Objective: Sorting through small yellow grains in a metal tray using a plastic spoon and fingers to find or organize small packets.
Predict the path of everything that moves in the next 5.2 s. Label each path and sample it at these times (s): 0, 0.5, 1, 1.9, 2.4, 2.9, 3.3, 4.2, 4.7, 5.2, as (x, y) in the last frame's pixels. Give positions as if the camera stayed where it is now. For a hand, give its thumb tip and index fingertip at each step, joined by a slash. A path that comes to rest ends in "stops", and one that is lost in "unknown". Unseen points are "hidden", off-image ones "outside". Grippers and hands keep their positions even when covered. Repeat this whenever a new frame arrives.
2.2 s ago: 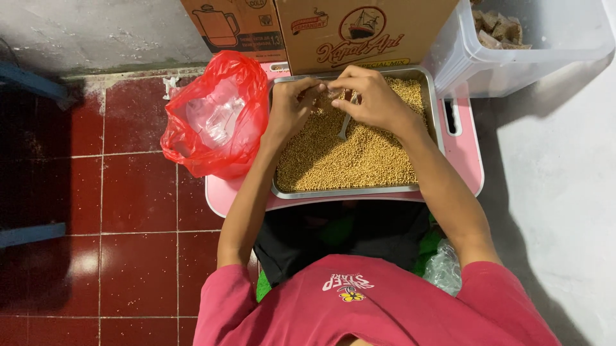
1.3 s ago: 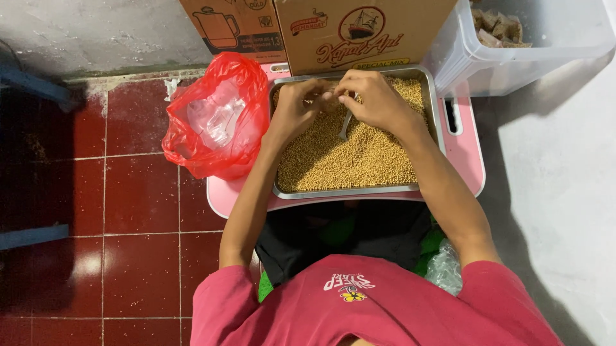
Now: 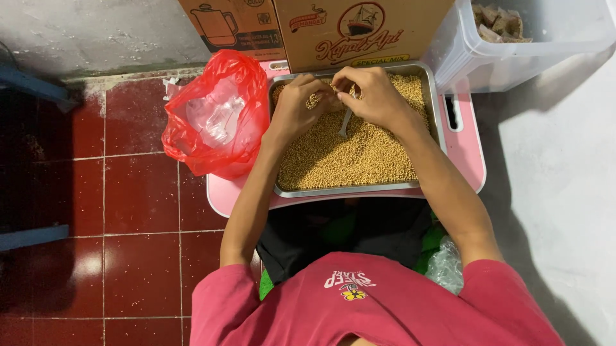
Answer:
small clear zip packet: (330, 98) (330, 97) (328, 96) (328, 93) (324, 88) (332, 77) (327, 69) hidden hidden hidden
left hand: (329, 101)/(331, 95) (330, 103)/(328, 98) (327, 97)/(326, 94) (328, 96)/(323, 95) (312, 91)/(316, 87) (333, 89)/(329, 74) (324, 80)/(317, 66) (235, 81)/(242, 64) (245, 102)/(240, 85) (300, 74)/(296, 55)
right hand: (341, 97)/(334, 87) (341, 95)/(331, 86) (338, 92)/(329, 85) (337, 94)/(331, 92) (338, 90)/(334, 87) (343, 76)/(342, 72) (340, 79)/(337, 57) (410, 27)/(424, 10) (352, 111)/(352, 109) (342, 98)/(332, 88)

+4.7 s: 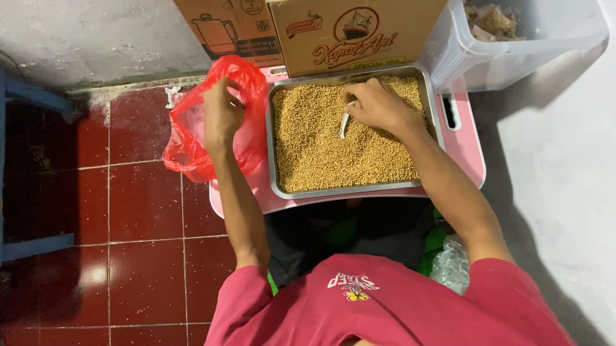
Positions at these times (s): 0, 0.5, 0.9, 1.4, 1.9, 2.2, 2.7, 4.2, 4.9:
small clear zip packet: hidden (313, 72) (327, 90) (330, 91) (323, 95) (327, 92) (328, 92) (325, 97) (312, 94)
left hand: (244, 106)/(239, 90) (295, 77)/(291, 58) (318, 94)/(313, 60) (333, 108)/(329, 66) (334, 108)/(329, 75) (335, 104)/(329, 83) (333, 92)/(325, 94) (337, 111)/(330, 78) (330, 104)/(317, 76)
right hand: (349, 113)/(349, 110) (338, 99)/(328, 90) (341, 93)/(333, 71) (338, 93)/(337, 79) (331, 96)/(329, 92) (330, 96)/(334, 95) (331, 96)/(333, 93) (336, 91)/(339, 96) (349, 120)/(349, 116)

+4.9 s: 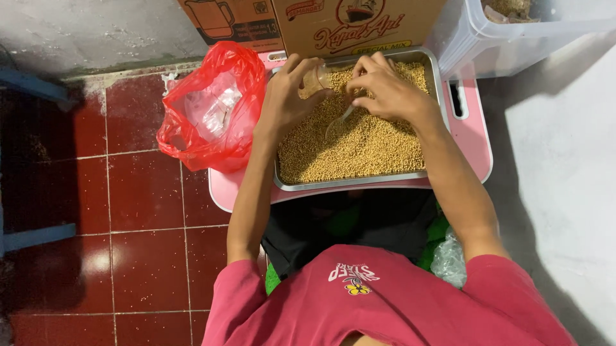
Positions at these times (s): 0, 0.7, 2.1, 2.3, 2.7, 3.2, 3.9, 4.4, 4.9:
small clear zip packet: (314, 81) (312, 86) (329, 92) (329, 91) (326, 90) (328, 78) (324, 83) (327, 90) (326, 85)
white plastic spoon: (346, 114) (340, 115) (349, 70) (358, 61) (362, 57) (333, 107) (360, 68) (365, 56) (346, 66)
left hand: (333, 92)/(319, 62) (325, 99)/(317, 68) (347, 109)/(340, 76) (345, 108)/(340, 70) (344, 105)/(334, 74) (339, 88)/(329, 62) (336, 97)/(328, 72) (343, 103)/(333, 75) (342, 98)/(329, 69)
right hand: (353, 108)/(353, 104) (351, 104)/(346, 111) (341, 79)/(341, 55) (352, 58)/(351, 39) (364, 48)/(360, 29) (341, 107)/(334, 104) (360, 58)/(361, 55) (367, 44)/(379, 50) (343, 64)/(348, 63)

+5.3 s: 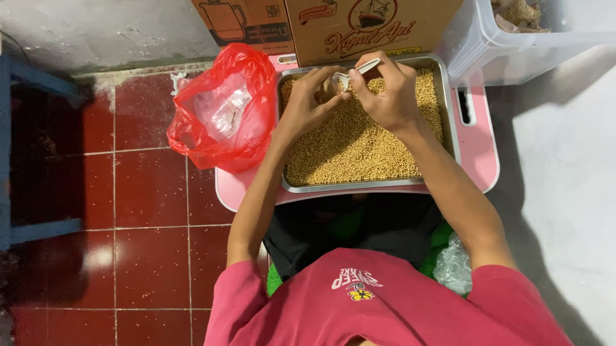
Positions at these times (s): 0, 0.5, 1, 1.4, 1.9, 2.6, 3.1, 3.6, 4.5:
small clear zip packet: (335, 86) (333, 83) (331, 82) (328, 76) (326, 75) (334, 88) (337, 86) (335, 88) (322, 75)
white plastic spoon: (355, 71) (350, 75) (368, 60) (350, 78) (349, 93) (378, 55) (362, 64) (353, 69) (375, 62)
left hand: (351, 96)/(345, 69) (347, 93)/(338, 70) (346, 87)/(336, 69) (344, 82)/(334, 66) (343, 84)/(330, 64) (350, 100)/(338, 87) (349, 97)/(336, 84) (350, 99)/(340, 81) (333, 80)/(336, 68)
right hand: (353, 71)/(356, 69) (347, 74)/(349, 71) (373, 47)/(372, 49) (349, 92)/(343, 87) (349, 86)/(347, 85) (386, 41)/(388, 42) (365, 55)/(368, 55) (355, 61)/(354, 63) (381, 49)/(381, 49)

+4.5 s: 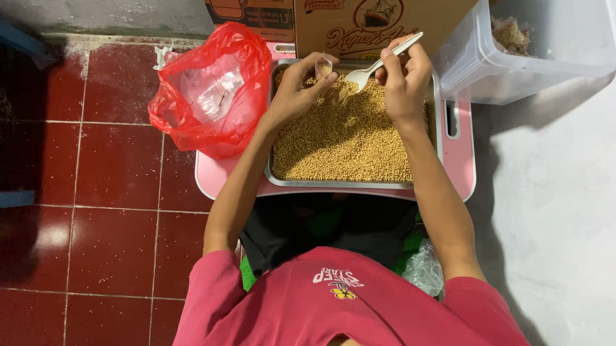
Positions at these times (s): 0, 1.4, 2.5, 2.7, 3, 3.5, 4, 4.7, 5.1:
small clear zip packet: (323, 69) (330, 78) (335, 85) (336, 86) (335, 85) (333, 82) (335, 79) (338, 79) (337, 84)
white plastic spoon: (379, 63) (338, 115) stops
left hand: (334, 76)/(338, 63) (340, 91)/(332, 77) (333, 85)/(330, 79) (334, 85)/(330, 80) (328, 83)/(327, 83) (331, 76)/(326, 75) (330, 73)/(327, 70) (335, 78)/(332, 72) (336, 82)/(334, 75)
right hand: (386, 51)/(386, 52) (338, 83)/(341, 75) (342, 86)/(341, 77) (343, 86)/(343, 78) (341, 87)/(341, 83) (340, 81)/(341, 76) (346, 73)/(346, 72) (345, 78)/(346, 74) (345, 80)/(344, 78)

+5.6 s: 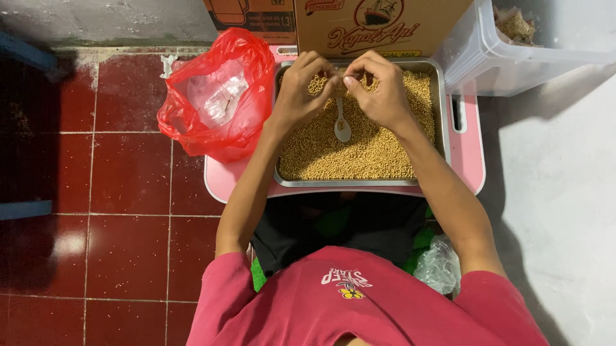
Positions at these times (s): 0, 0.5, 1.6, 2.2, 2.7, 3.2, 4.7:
white plastic spoon: (341, 115) (341, 115) (341, 115) (341, 115) (341, 115) (348, 101) (367, 81)
left hand: (336, 79)/(333, 77) (331, 81)/(331, 79) (329, 71)/(327, 71) (336, 76)/(332, 52) (248, 70)/(247, 63) (228, 79)/(235, 64) (346, 93)/(341, 100)
right hand: (346, 80)/(347, 78) (346, 79)/(347, 76) (348, 78)/(344, 74) outside (332, 110)/(339, 112) (341, 101)/(347, 65) (342, 100)/(346, 98)

